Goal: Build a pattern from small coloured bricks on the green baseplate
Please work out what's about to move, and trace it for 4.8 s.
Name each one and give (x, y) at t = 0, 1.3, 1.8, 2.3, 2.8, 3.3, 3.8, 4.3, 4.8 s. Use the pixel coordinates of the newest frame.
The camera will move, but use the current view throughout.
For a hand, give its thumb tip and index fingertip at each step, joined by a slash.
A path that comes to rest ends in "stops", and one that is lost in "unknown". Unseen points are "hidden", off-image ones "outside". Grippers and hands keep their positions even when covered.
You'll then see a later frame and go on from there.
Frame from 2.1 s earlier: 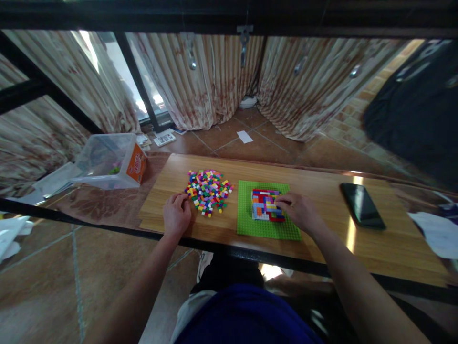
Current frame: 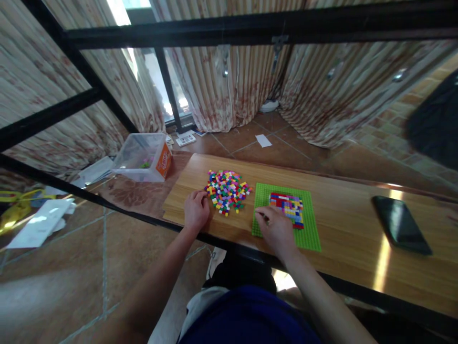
right hand: (260, 212)/(255, 213) (310, 212)/(306, 210) (304, 209)/(297, 207) (305, 209)/(300, 207) (303, 207)/(300, 206) (306, 207)/(304, 204) (305, 219)/(302, 215) (257, 217)/(253, 216) (238, 211)/(239, 213)

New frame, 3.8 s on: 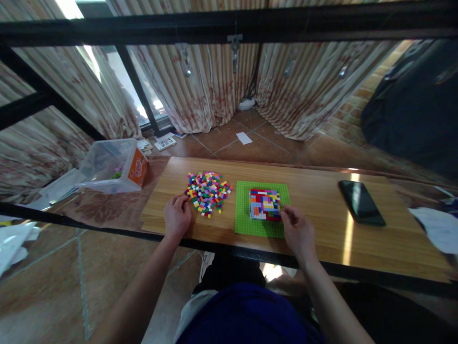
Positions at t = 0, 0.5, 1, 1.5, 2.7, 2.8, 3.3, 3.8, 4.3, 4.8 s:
small pale pink brick: hidden hidden hidden (265, 213) (273, 203) (273, 202) (275, 202) (275, 202) hidden hidden
right hand: (281, 211)/(280, 208) (237, 216)/(234, 214) (221, 212)/(222, 213) (267, 212)/(266, 212) (276, 202)/(274, 203) (276, 202)/(275, 203) (277, 202)/(276, 202) (276, 201)/(277, 201) (280, 201)/(282, 200) (226, 218)/(222, 218)

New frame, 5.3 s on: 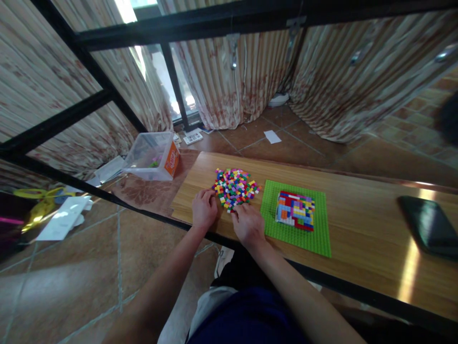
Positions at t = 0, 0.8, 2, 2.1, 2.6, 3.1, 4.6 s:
small purple brick: (233, 210) (269, 217) (329, 220) (321, 219) (312, 209) (309, 208) (339, 221)
right hand: (234, 212)/(233, 214) (272, 218)/(266, 217) (331, 221)/(329, 221) (325, 218)/(322, 217) (317, 212)/(311, 209) (311, 208)/(310, 208) (351, 220)/(346, 219)

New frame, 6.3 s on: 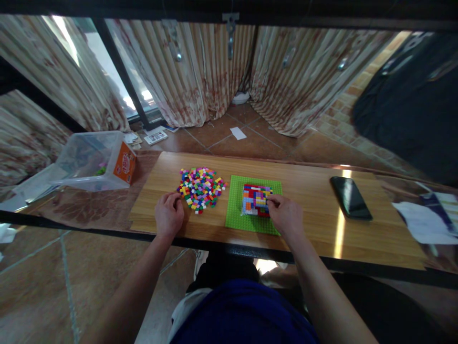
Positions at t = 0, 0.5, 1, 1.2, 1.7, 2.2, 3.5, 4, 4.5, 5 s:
small light-coloured brick: hidden hidden hidden hidden hidden hidden (211, 212) (219, 208) (238, 214) (274, 204)
right hand: (270, 201)/(266, 200) (271, 200)/(268, 198) (271, 198)/(271, 197) (270, 198)/(271, 198) (269, 200)/(270, 198) (202, 217)/(200, 217) (213, 217)/(209, 218) (223, 211)/(219, 213) (240, 214)/(237, 216) (276, 203)/(272, 202)

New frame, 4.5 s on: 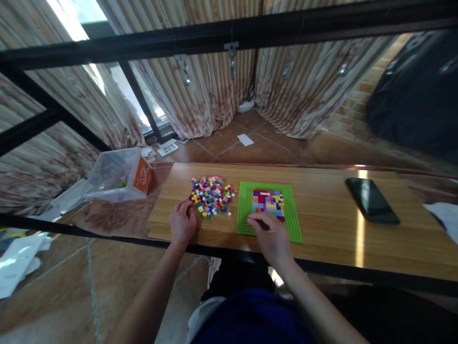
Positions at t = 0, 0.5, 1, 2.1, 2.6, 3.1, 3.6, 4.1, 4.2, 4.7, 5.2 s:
small light-coloured brick: (249, 220) (286, 208) (279, 203) (281, 204) (280, 204) hidden hidden hidden hidden hidden hidden
small white brick: (230, 214) (230, 214) (230, 214) (230, 214) (230, 214) (230, 214) (254, 214) (283, 214) (288, 212) (281, 203) (285, 204)
right hand: (251, 219)/(248, 221) (287, 208)/(284, 207) (281, 203)/(280, 206) (280, 204)/(282, 203) (279, 203)/(281, 202) (263, 206)/(260, 204) (229, 213)/(228, 217) (283, 214)/(278, 213) (288, 212)/(283, 211) (281, 205)/(280, 203) (285, 202)/(282, 203)

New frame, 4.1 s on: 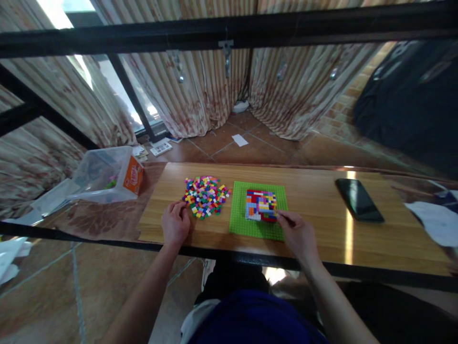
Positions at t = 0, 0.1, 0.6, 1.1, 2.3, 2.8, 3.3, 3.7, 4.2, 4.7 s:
small white brick: (276, 214) (282, 212) (275, 204) (279, 204) hidden hidden hidden hidden hidden hidden
small yellow brick: hidden hidden hidden hidden hidden hidden hidden hidden (284, 215) (272, 204)
right hand: (277, 215)/(272, 213) (282, 213)/(277, 211) (275, 206)/(274, 203) (279, 203)/(275, 203) (273, 204)/(271, 202) (217, 216)/(216, 217) (219, 217)/(217, 219) (228, 226)/(223, 228) (285, 217)/(278, 214) (274, 204)/(269, 205)

